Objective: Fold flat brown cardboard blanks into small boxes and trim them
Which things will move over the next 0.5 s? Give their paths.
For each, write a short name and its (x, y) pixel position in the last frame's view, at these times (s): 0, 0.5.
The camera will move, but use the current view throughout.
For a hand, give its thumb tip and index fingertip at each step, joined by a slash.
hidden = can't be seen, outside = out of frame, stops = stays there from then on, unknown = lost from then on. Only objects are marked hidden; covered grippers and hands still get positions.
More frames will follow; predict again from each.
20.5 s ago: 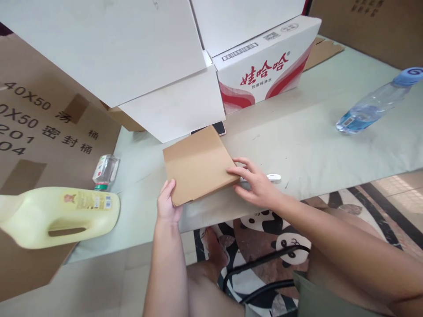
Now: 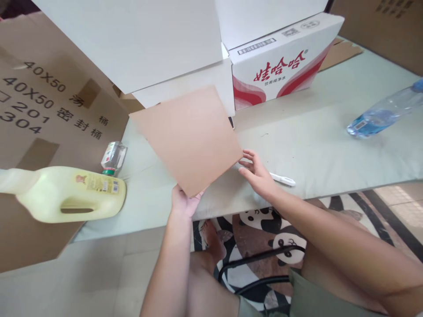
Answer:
right hand: (238, 168)/(240, 152) (244, 159)/(243, 155)

